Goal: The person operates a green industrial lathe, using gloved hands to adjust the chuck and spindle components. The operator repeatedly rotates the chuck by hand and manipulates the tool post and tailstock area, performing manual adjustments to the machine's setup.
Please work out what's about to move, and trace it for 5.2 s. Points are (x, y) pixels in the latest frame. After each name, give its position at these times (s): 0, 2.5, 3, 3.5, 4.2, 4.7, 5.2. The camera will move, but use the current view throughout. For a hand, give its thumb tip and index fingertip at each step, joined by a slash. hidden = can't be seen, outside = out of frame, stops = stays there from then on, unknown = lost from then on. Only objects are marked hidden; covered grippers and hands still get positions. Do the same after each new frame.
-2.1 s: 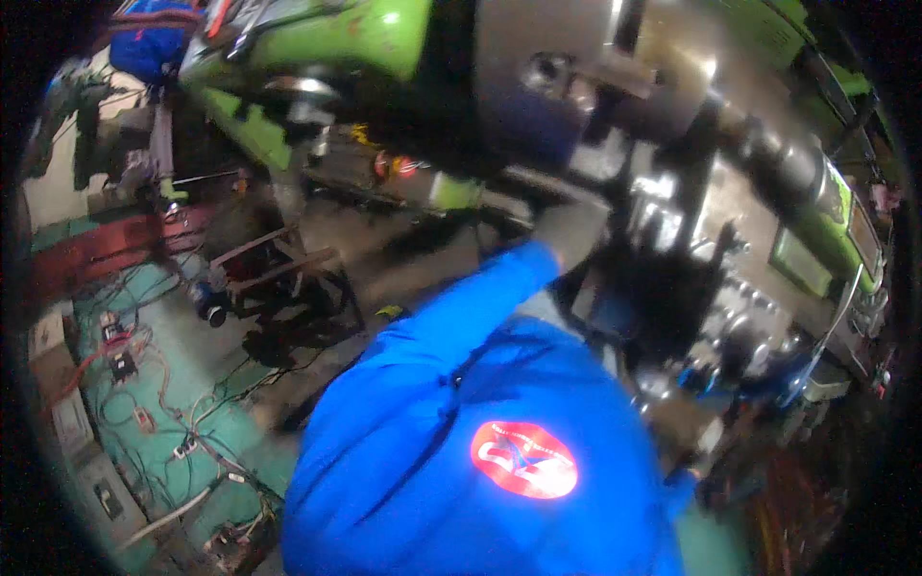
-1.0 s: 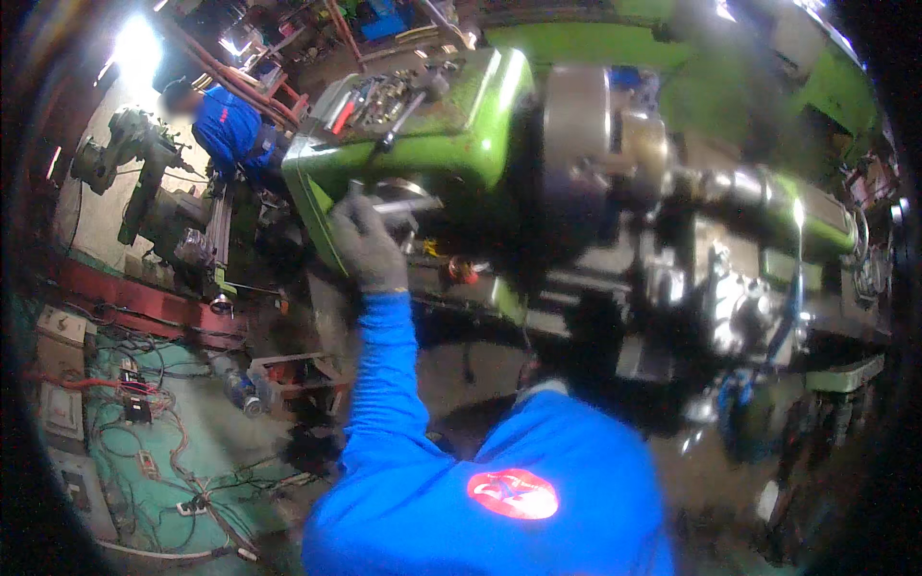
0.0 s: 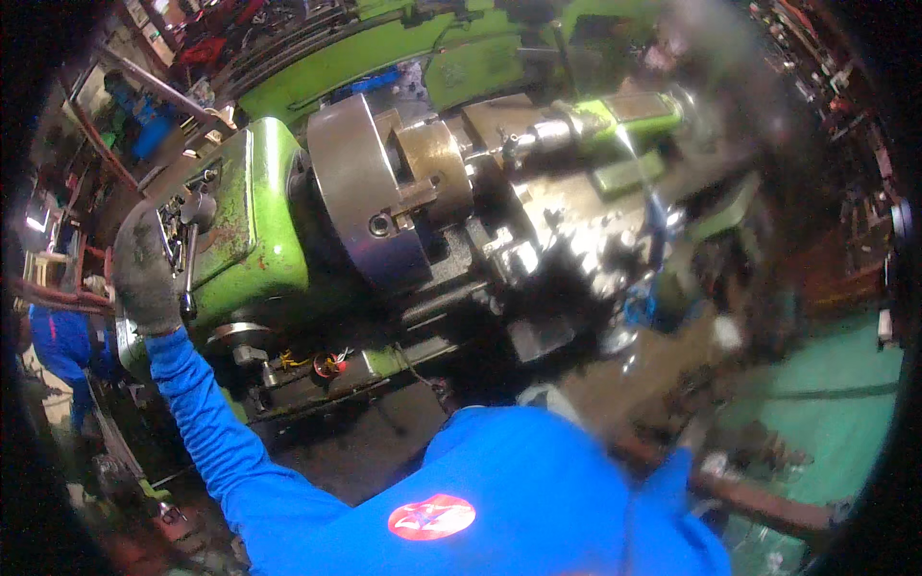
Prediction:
large steel lathe chuck: (386, 187) (402, 169) (403, 173) (404, 176) (409, 179) (400, 178) (409, 180)
steel tailstock handwheel: (686, 112) (669, 93) (671, 95) (672, 96) (688, 104) stops
left hand: (153, 220)/(146, 206) (355, 130)/(307, 125) (353, 131)/(310, 127) (355, 137)/(312, 128) (352, 142)/(295, 127) (345, 147)/(296, 126) (357, 144)/(304, 132)
right hand: (692, 409)/(694, 416) (685, 98)/(700, 105) unknown

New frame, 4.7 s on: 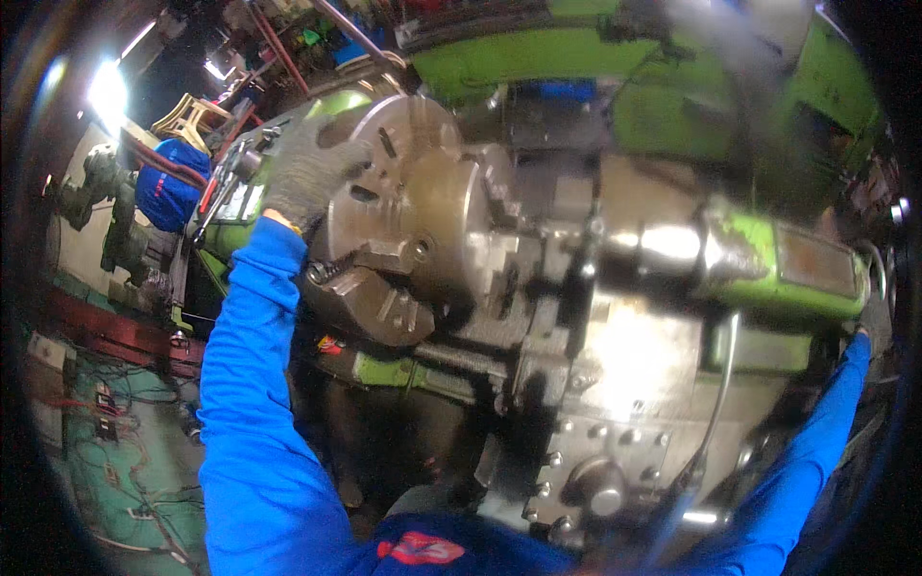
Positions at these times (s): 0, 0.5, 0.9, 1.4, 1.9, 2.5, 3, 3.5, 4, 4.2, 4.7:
large steel lathe chuck: (406, 220) (408, 225) (417, 225) (399, 219) (404, 217) (426, 224) (414, 235) (424, 236) (411, 237) (402, 238) (395, 233)
green lathe tailstock: (785, 262) (785, 262) (785, 262) (787, 265) (815, 281) (822, 287) (803, 278) (790, 273) (789, 275) (797, 276) (797, 276)
steel tailstock handwheel: (873, 281) (874, 288) (875, 294) (877, 287) (886, 307) (885, 305) (874, 302) (870, 294) stops
left hand: (368, 160)/(335, 119) (368, 162)/(336, 128) (366, 161)/(327, 128) (366, 261)/(291, 221) (368, 256)/(298, 222) (378, 164)/(321, 125) (378, 162)/(332, 129) (379, 154)/(341, 131) (374, 167)/(333, 138) (362, 181)/(325, 146) (374, 161)/(332, 136)

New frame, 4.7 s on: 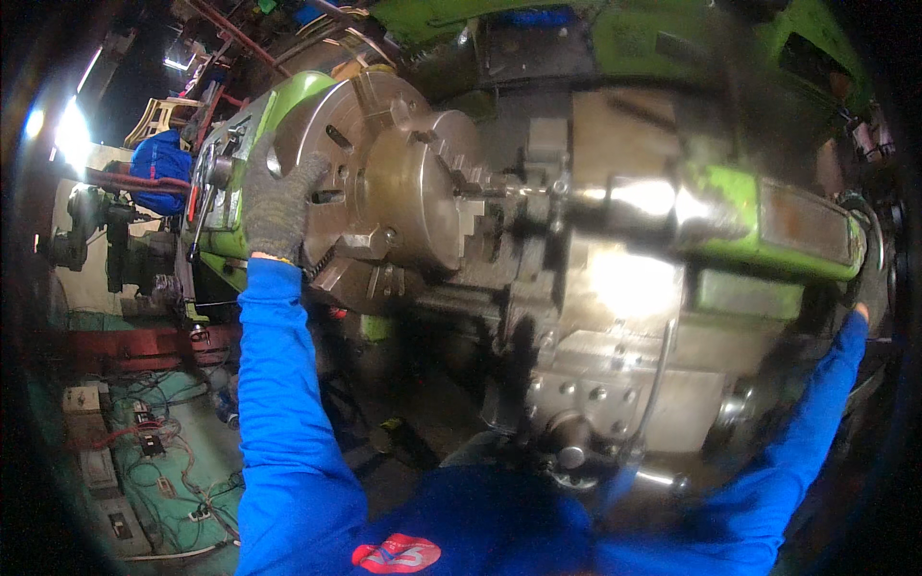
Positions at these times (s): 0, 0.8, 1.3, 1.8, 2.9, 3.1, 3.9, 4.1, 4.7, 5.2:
large steel lathe chuck: (375, 190) (382, 191) (386, 188) (379, 193) (355, 202) stops
steel tailstock handwheel: (867, 245) (870, 247) (866, 249) (868, 246) (854, 243) (873, 264) (873, 272) stops
left hand: (323, 155)/(281, 136) (316, 160)/(275, 132) (320, 155)/(278, 127) (323, 157)/(276, 137) (336, 259)/(272, 247) (360, 267)/(294, 255) (392, 389)/(394, 384) (385, 385)/(388, 381) (390, 371)/(394, 368) (379, 380)/(383, 378)
right hand: (875, 240)/(888, 234) (877, 241)/(886, 242) (874, 240)/(880, 251) (871, 233)/(878, 240) (848, 230)/(856, 215) (857, 251)/(868, 248) (600, 492)/(604, 497) (580, 487)/(586, 490) (566, 474)/(574, 477) (574, 460)/(583, 462)

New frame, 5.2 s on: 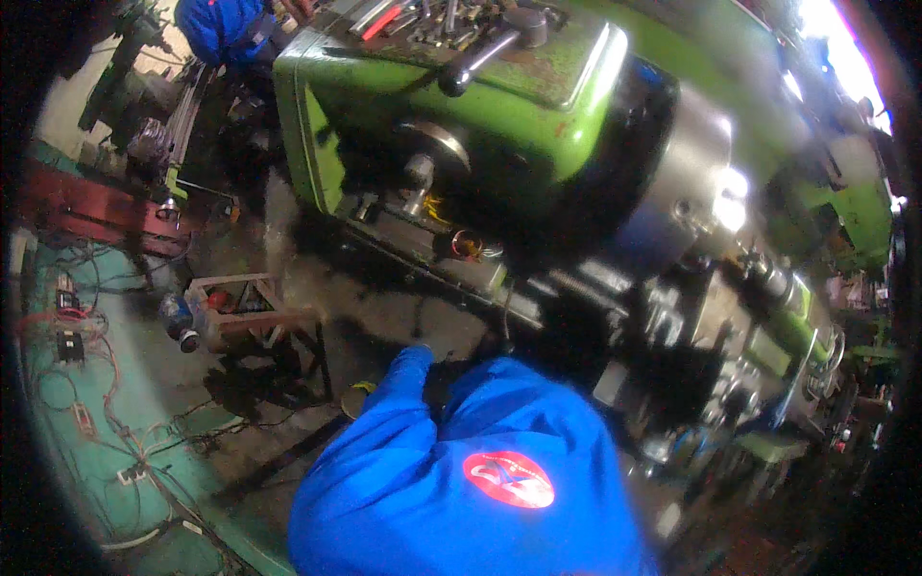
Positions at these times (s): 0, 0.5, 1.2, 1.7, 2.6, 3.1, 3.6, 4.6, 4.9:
small steel wrench: hidden hidden (435, 9) outside (556, 10) (535, 9) (516, 9) stops
left hand: (437, 344)/(437, 342) (424, 209)/(424, 202) (420, 9)/outside outside (600, 71)/(578, 51) (502, 68)/(492, 42) (552, 75)/(536, 51) stops

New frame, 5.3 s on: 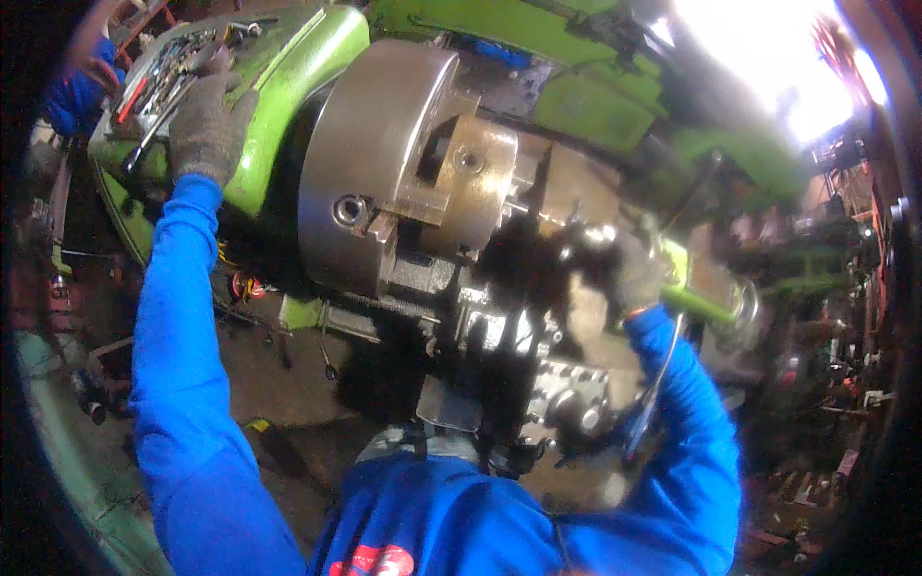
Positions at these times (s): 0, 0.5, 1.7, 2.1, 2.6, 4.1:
right hand: (592, 254)/(613, 238) (602, 231)/(618, 240) (626, 243)/(622, 224) (619, 201)/(611, 182) (586, 222)/(598, 215) (594, 196)/(584, 196)

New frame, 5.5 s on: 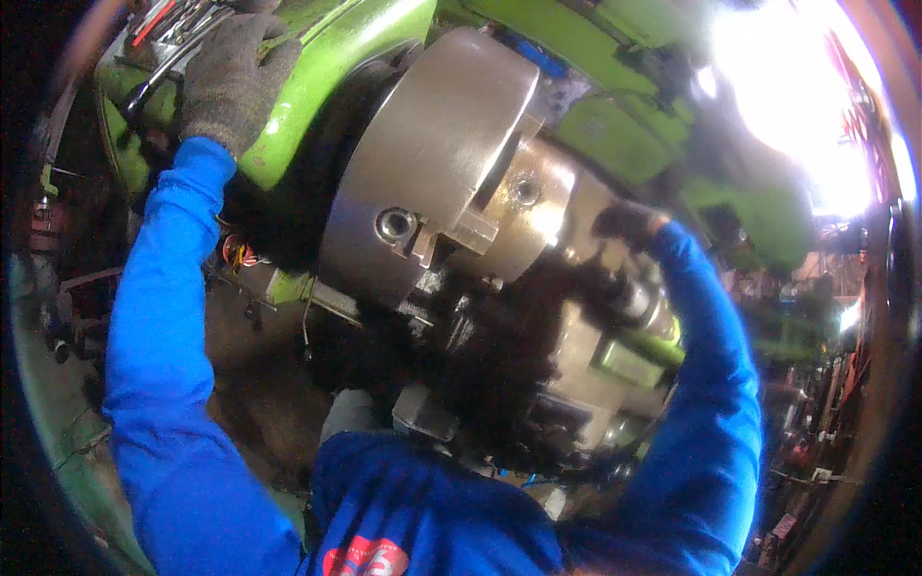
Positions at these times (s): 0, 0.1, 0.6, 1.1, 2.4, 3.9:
left hand: (285, 45)/(270, 28) (281, 45)/(266, 30) (276, 43)/(263, 28) (275, 48)/(266, 34) (280, 46)/(269, 32) (274, 55)/(260, 50)
right hand: (606, 235)/(595, 229) (607, 233)/(594, 228) (595, 238)/(586, 235) (606, 230)/(598, 231) (608, 230)/(601, 232) (616, 235)/(618, 222)

